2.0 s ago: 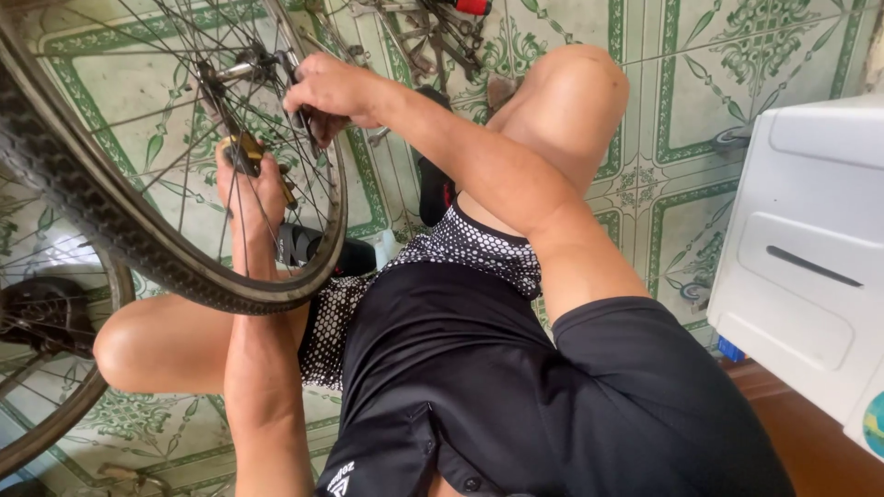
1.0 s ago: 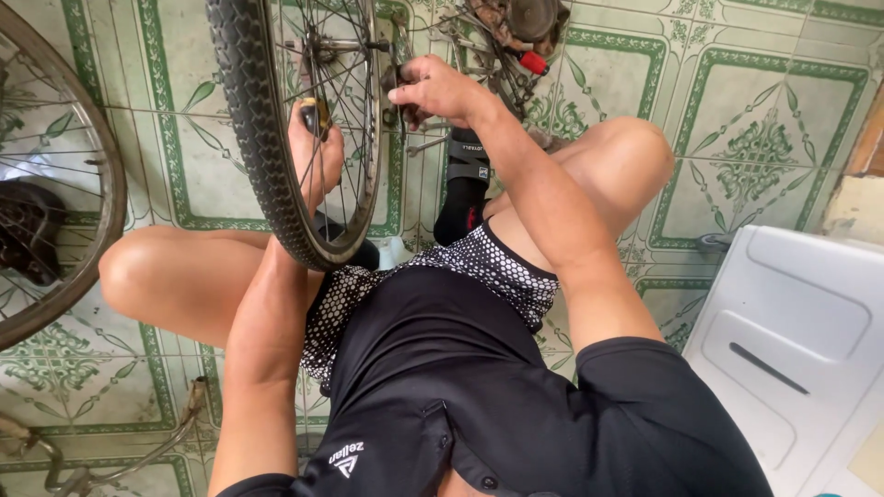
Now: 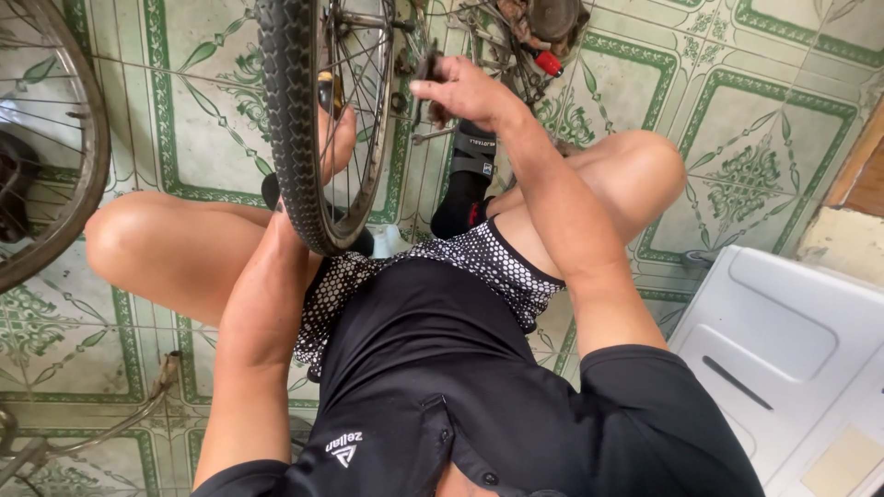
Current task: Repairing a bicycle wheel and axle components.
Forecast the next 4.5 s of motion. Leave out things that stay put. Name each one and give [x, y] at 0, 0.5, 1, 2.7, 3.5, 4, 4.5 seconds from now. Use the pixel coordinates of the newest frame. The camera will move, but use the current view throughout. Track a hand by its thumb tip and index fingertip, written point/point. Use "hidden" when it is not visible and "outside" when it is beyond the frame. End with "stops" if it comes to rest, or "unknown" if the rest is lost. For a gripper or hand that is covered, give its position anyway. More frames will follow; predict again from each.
bicycle wheel with black treaded tire: [329, 83] [311, 83] [297, 75] [320, 88] [334, 95] [309, 86] [391, 67]
wrench with yellow and black handle: [327, 83] [324, 92] [330, 102] [336, 95] [338, 100] [318, 89] [358, 126]
flat dark metal cone wrench: [424, 77] [423, 36] [410, 37] hidden [423, 73] [407, 60] [430, 75]
left hand: [340, 119]/[312, 92] [342, 115]/[332, 99] [349, 126]/[332, 100] [351, 118]/[338, 96] [328, 132]/[316, 124] [377, 147]/[378, 142] [363, 139]/[354, 118]
right hand: [411, 86]/[417, 92] [427, 47]/[419, 24] [431, 44]/[403, 19] unknown

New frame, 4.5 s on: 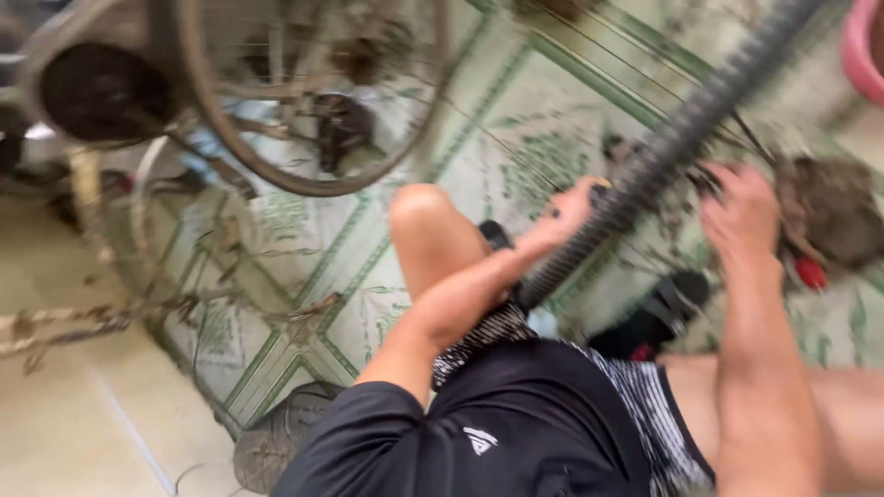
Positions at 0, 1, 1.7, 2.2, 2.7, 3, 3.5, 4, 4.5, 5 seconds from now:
bicycle wheel with black treaded tire: [663, 159] [643, 154] [598, 141] [603, 145] [601, 146] [603, 149] [601, 154] [598, 153] [611, 153] [621, 154]
wrench with yellow and black handle: [599, 191] hidden [596, 161] [600, 158] [601, 155] [603, 154] [600, 159] [594, 165] [600, 174] [599, 165]
flat dark metal cone wrench: [704, 181] [712, 196] [724, 181] [693, 200] [685, 185] [688, 182] [683, 177] [724, 135] [684, 202] [715, 192]
left hand: [596, 203]/[601, 183] [613, 203]/[613, 191] [602, 179]/[604, 162] [604, 181]/[597, 157] [600, 181]/[598, 163] [589, 184]/[590, 172] [593, 194]/[596, 189] [587, 190]/[586, 187] [594, 188]/[591, 187] [595, 193]/[587, 191]
right hand: [707, 194]/[704, 172] [690, 197]/[697, 216] [709, 206]/[726, 201] [684, 196]/[680, 186] [681, 176]/[675, 182] [681, 176]/[673, 183] [674, 175]/[668, 179] [735, 143]/[733, 109] [680, 187]/[678, 195] [701, 203]/[714, 200]

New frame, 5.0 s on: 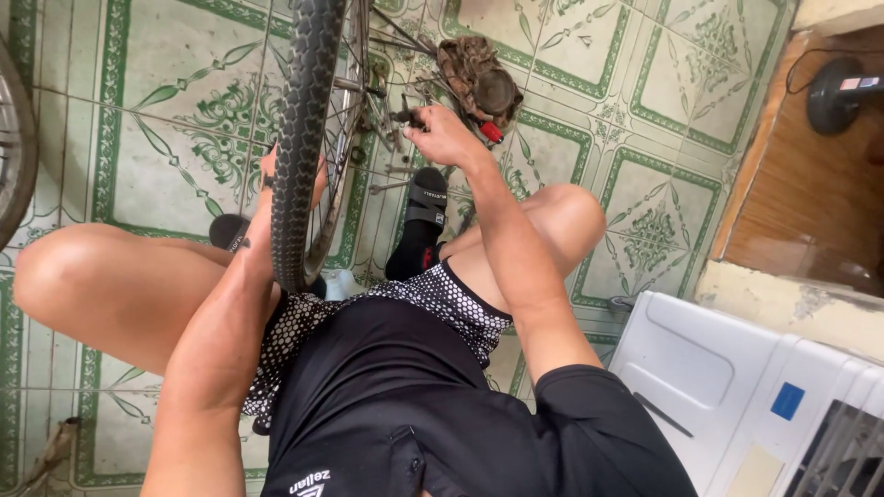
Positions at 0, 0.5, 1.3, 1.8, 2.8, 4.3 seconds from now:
bicycle wheel with black treaded tire: [320, 110] [332, 116] [343, 109] [329, 117] [297, 111] [274, 109]
wrench with yellow and black handle: [307, 128] [300, 119] [300, 119] [301, 119] [300, 132] [288, 127]
flat dark metal cone wrench: [410, 119] [387, 132] [386, 137] [397, 57] [396, 120] [405, 86]
left hand: [319, 158]/[311, 159] [313, 149]/[297, 123] [307, 147]/[298, 122] [311, 151]/[297, 122] [304, 153]/[298, 154] [305, 150]/[292, 128]
right hand: [406, 132]/[413, 126] [382, 136]/[374, 129] [377, 125]/[381, 129] [404, 72]/[384, 42] [387, 114]/[388, 125] [395, 98]/[402, 89]

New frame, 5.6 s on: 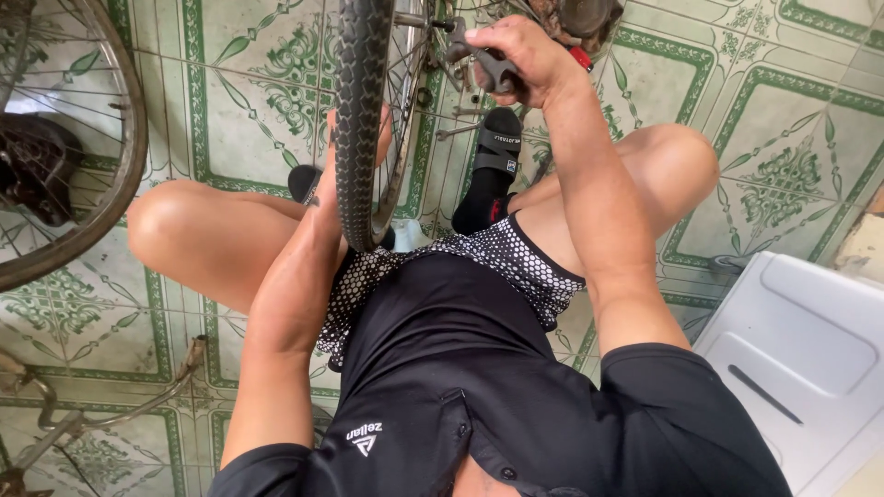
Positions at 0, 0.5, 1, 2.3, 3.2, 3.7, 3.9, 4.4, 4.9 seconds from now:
flat dark metal cone wrench: [483, 61] [480, 63] [449, 48] [464, 35] [491, 75] [485, 67] [483, 67] [488, 48] [465, 53]
left hand: [367, 110]/[369, 106] [367, 82]/[373, 81] [353, 94]/[361, 91] [381, 123]/[380, 113] [384, 119]/[382, 108] [400, 130]/[407, 116] [401, 127]/[411, 112] [384, 125]/[399, 115] [379, 114]/[397, 109]
right hand: [473, 34]/[477, 58] [464, 32]/[476, 63] [444, 61]/[455, 43] [463, 49]/[474, 39] [475, 71]/[469, 69] [470, 57]/[471, 65] [473, 58]/[471, 53] [476, 35]/[475, 38] [473, 70]/[474, 42]

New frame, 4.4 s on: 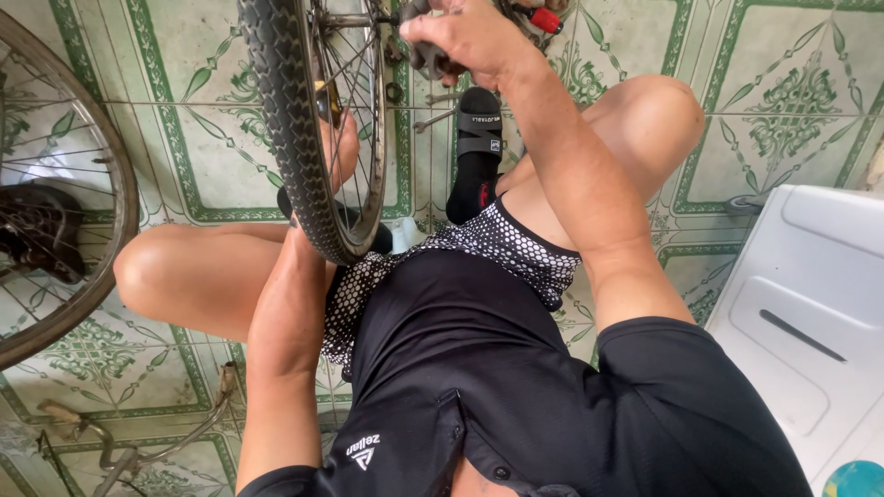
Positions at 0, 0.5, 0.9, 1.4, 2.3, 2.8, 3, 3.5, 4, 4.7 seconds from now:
bicycle wheel with black treaded tire: [318, 80] [322, 76] [351, 72] [349, 75] [275, 72] [325, 81] [320, 84] [342, 89] [356, 84] [393, 63]
wrench with yellow and black handle: [326, 90] [335, 99] [319, 79] [311, 87] [298, 100] [337, 107] [329, 107] [326, 98] [324, 89] [333, 92]
flat dark metal cone wrench: [423, 39] [406, 45] [408, 76] [424, 1] outside [442, 63] [437, 59] [430, 69] [420, 74] [423, 77]
left hand: [342, 135]/[353, 123] [338, 123]/[355, 115] [344, 113]/[323, 86] [335, 112]/[332, 94] [324, 121]/[305, 103] [316, 130]/[305, 115] [329, 131]/[323, 119] [347, 123]/[342, 117] [345, 117]/[319, 91] [354, 125]/[326, 94]
right hand: [406, 28]/[408, 30] [418, 62]/[413, 31] [403, 70]/[405, 71] [420, 18]/outside [398, 23]/outside [429, 53]/[435, 58] [433, 80]/[432, 64] [420, 68]/[419, 76] [402, 66]/[414, 80] [411, 74]/[416, 76]

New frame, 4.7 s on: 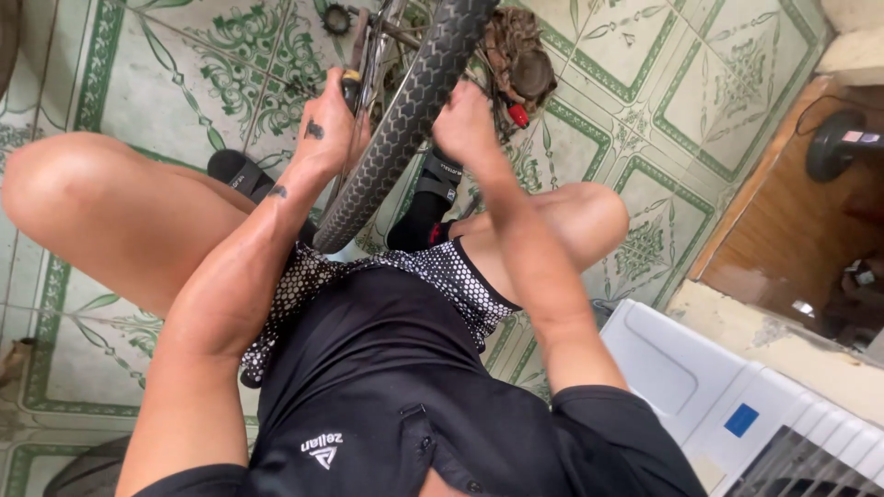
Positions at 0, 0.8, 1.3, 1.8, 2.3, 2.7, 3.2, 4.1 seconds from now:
bicycle wheel with black treaded tire: [421, 76] [407, 60] [393, 73] [327, 62] [321, 56] [311, 51] [319, 53] [308, 47]
wrench with yellow and black handle: [354, 75] [344, 72] [341, 74] [327, 90] [330, 74] [323, 75] stops
flat dark metal cone wrench: [447, 98] [439, 102] [429, 88] [444, 73] [438, 85] [438, 72] [421, 98] [439, 56]
left hand: [361, 114]/[345, 73] [351, 106]/[344, 76] [344, 110]/[339, 79] [325, 125]/[320, 113] [340, 100]/[328, 79] [335, 104]/[326, 77] stops
right hand: [433, 92]/[434, 96] [435, 82]/[441, 89] [418, 94]/[444, 102] [434, 82]/[437, 72] [431, 103]/[430, 86] [428, 79]/[432, 63] [410, 90]/[410, 98] [441, 65]/[441, 46]

